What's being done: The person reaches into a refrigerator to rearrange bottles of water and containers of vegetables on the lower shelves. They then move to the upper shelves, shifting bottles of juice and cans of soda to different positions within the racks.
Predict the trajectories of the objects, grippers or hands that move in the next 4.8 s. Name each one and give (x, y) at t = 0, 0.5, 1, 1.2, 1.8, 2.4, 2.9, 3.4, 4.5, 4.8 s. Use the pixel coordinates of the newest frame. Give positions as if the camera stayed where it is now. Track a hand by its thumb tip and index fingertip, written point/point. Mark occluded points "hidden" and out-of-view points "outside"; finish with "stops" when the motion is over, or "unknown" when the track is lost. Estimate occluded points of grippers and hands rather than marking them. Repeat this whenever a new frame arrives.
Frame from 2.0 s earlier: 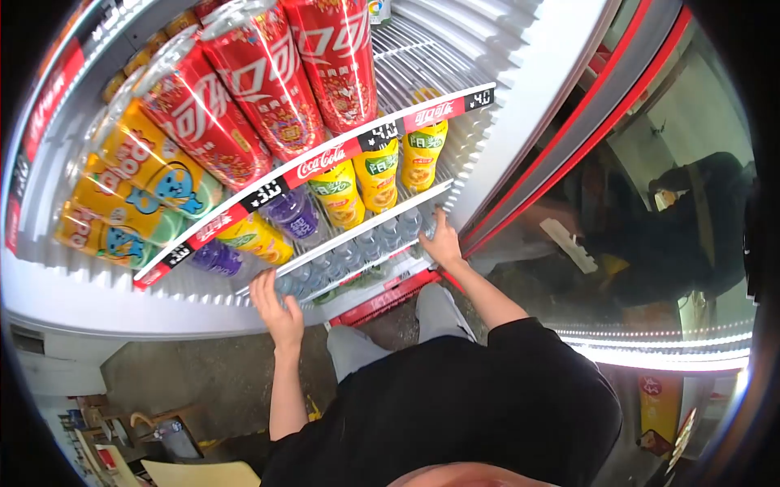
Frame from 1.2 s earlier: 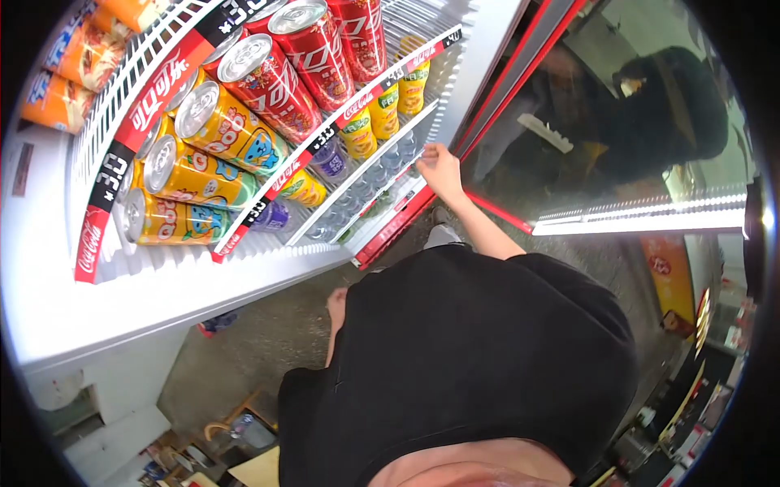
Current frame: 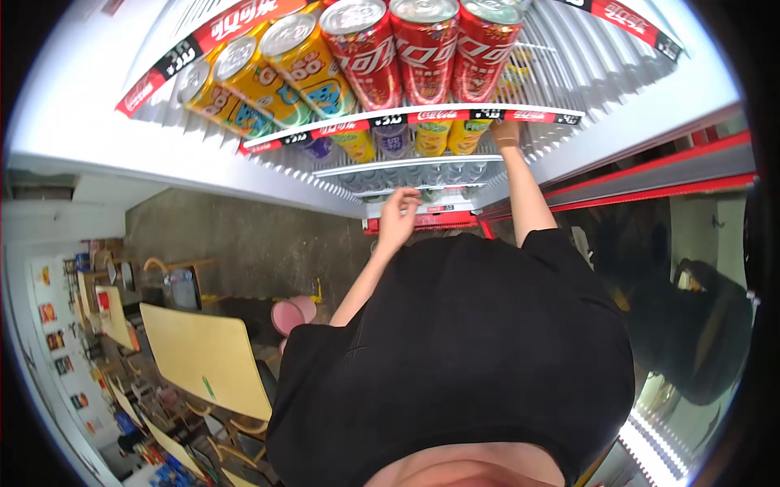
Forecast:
yellow juice bottle: (467, 133) (468, 128) (495, 126) (505, 123) (498, 132) stops
yellow juice bottle: (431, 135) (431, 135) (434, 128) (443, 129) (442, 135) (451, 124) (448, 132) stops
left hand: (415, 202)/(416, 193) (444, 206)/(439, 189) (463, 166)/(452, 141) (471, 167)/(458, 141) (423, 179)/(404, 153) (427, 167)/(420, 139) (379, 186)/(378, 169) (373, 176)/(370, 153) (375, 159)/(379, 139) (348, 196)/(338, 174)
right hand: (489, 105)/(492, 104) (451, 144)/(472, 124) (475, 135)/(500, 128) (482, 132)/(509, 126) (448, 154)/(478, 131) (435, 131)/(458, 117) (450, 129)/(466, 125) (397, 146)/(432, 129) stops

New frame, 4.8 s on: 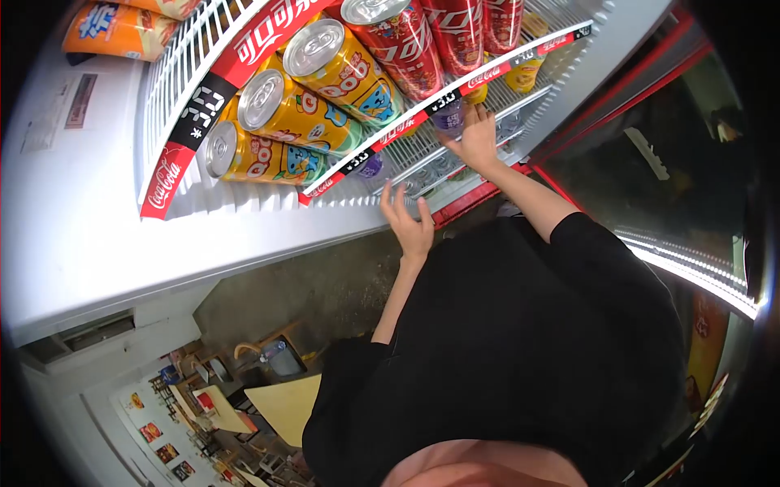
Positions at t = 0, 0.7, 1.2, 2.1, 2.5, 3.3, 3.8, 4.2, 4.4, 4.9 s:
left hand: (421, 198)/(401, 181) (387, 144)/(345, 146) (389, 145)/(344, 146) (392, 157)/(343, 170) (406, 190)/(374, 190) (421, 135)/(415, 118) (431, 156)/(427, 137) (427, 162)/(426, 141) (426, 171)/(427, 148) (430, 187)/(419, 161)
right hand: (441, 132)/(462, 101) (438, 135)/(460, 99) (438, 135)/(460, 103) (437, 137)/(464, 101) (437, 137)/(464, 102) (437, 137)/(464, 101) (438, 137)/(465, 101) (439, 138)/(465, 99) (439, 138)/(465, 101) (466, 131)/(476, 108)

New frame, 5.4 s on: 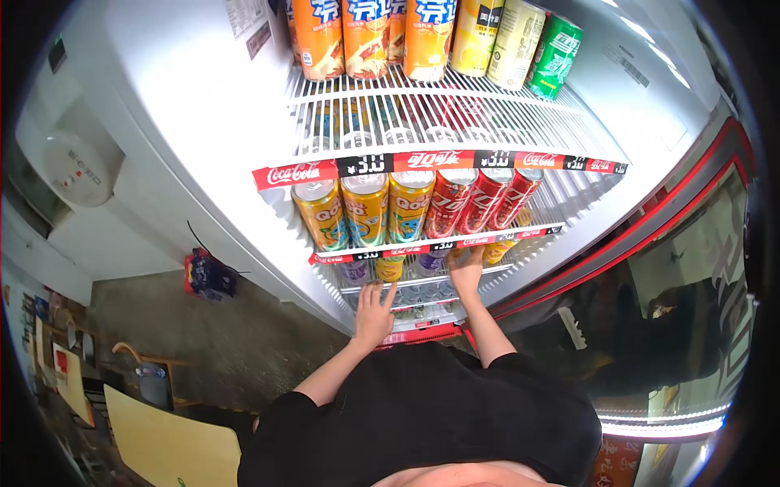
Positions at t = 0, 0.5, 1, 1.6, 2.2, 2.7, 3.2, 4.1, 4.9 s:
yellow juice bottle: (498, 250) (498, 250) (498, 250) (498, 250) (498, 250) (499, 241) (500, 243) (500, 242) (483, 245)
left hand: (389, 312)/(395, 283) (382, 312)/(389, 285) (385, 312)/(384, 286) (433, 308)/(431, 279) (446, 265)/(413, 241) (443, 261)/(415, 242) (442, 262)/(415, 250) (484, 276)/(476, 258) (472, 278)/(469, 260)
right hand: (448, 252)/(474, 237) (449, 258)/(469, 244) (446, 264)/(472, 250) (449, 263)/(472, 251) (464, 269)/(483, 257) (486, 252)/(509, 242) (487, 256)/(506, 247) (485, 256)/(504, 245) (480, 258)/(493, 244)

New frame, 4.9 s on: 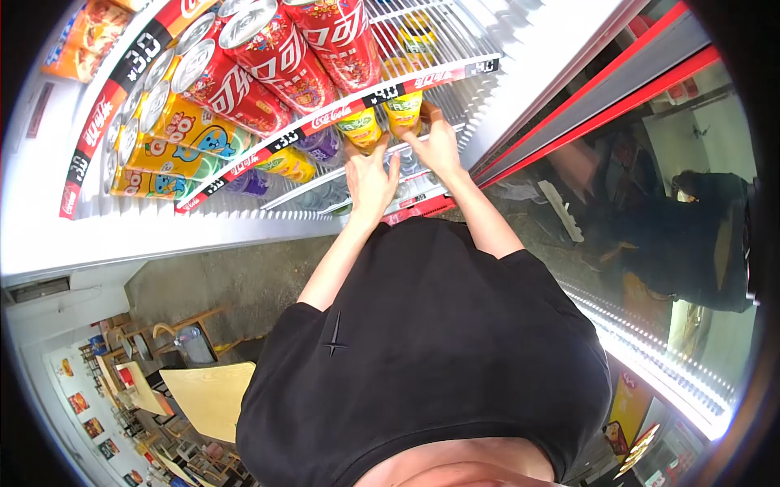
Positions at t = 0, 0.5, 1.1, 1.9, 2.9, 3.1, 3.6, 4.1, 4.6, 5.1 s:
yellow juice bottle: (417, 37) (417, 37) (414, 56) (430, 97) (439, 96) (440, 93) (445, 97) (439, 107) stops
left hand: (397, 156)/(386, 133) (360, 184)/(355, 179) (307, 175)/(272, 172) (297, 187)/(274, 183) (280, 181)/(246, 189) (281, 179)/(246, 187) (280, 181)/(244, 187) (284, 187)/(245, 189) (282, 224)/(254, 211) (312, 246)/(311, 238)
right hand: (400, 128)/(421, 104) (420, 90)/(426, 75) (421, 86)/(434, 73) (424, 116)/(452, 95) (422, 117)/(448, 99) (422, 117)/(449, 96) (422, 118)/(454, 91) (431, 138)/(460, 118) (408, 181)/(412, 189) (384, 133)/(386, 129)

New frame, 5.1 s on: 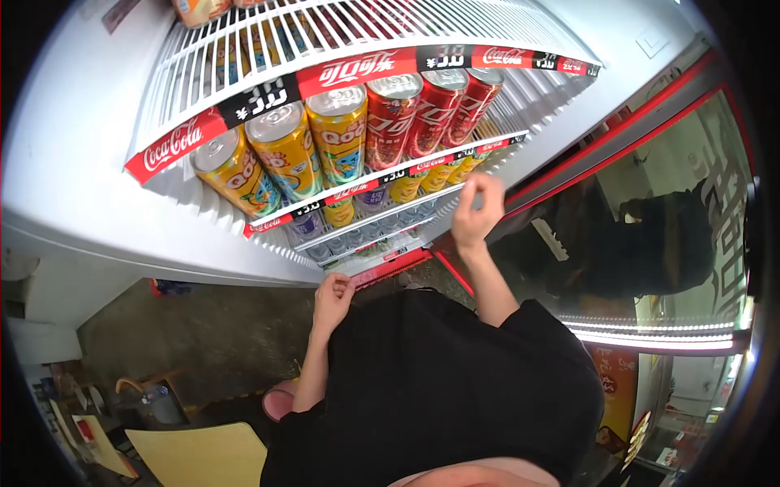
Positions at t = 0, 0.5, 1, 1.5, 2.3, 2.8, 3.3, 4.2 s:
red Coca-Cola can: (470, 107) (470, 107) (472, 102) (489, 93) (488, 78) stops
red Coca-Cola can: hidden hidden hidden (500, 86) (500, 86) (474, 94) (484, 89) (524, 92)
left hand: (348, 287)/(346, 280) (385, 277)/(389, 262) (459, 199)/(451, 131) (496, 111)/(437, 100) (476, 81)/(431, 70) (486, 79)/(437, 101) (297, 76)/(313, 46) (319, 80)/(323, 70)
right hand: (471, 180)/(471, 177) (481, 83)/(486, 61) (461, 102)/(469, 58) (472, 108)/(480, 65) (473, 82)/(498, 67) (434, 104)/(455, 73) (441, 106)/(473, 80) (489, 101)/(532, 91)

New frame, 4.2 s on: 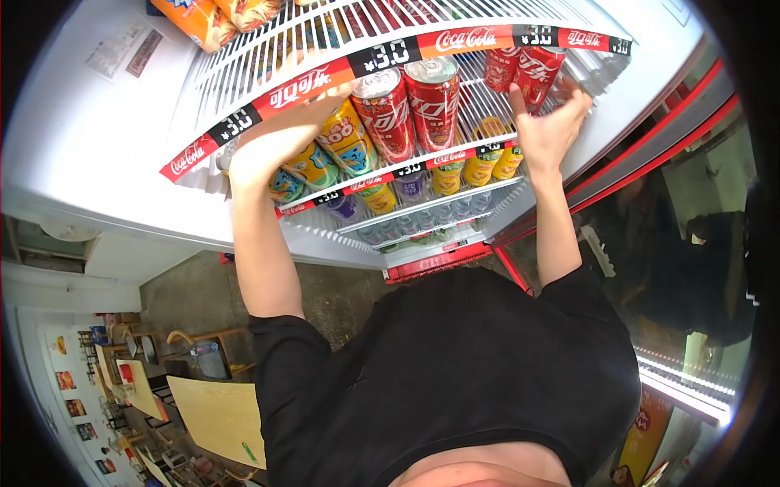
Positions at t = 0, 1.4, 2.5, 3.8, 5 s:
red Coca-Cola can: (434, 103) (433, 102) (444, 97) (478, 69) (478, 69)
left hand: (316, 86)/(331, 73) (326, 109)/(331, 87) (326, 89)/(329, 59) (332, 97)/(334, 64) (339, 91)/(338, 60)
right hand: (510, 90)/(559, 77) (424, 148)/(423, 85) (430, 128)/(434, 81) (416, 104)/(440, 64) (410, 110)/(437, 81)

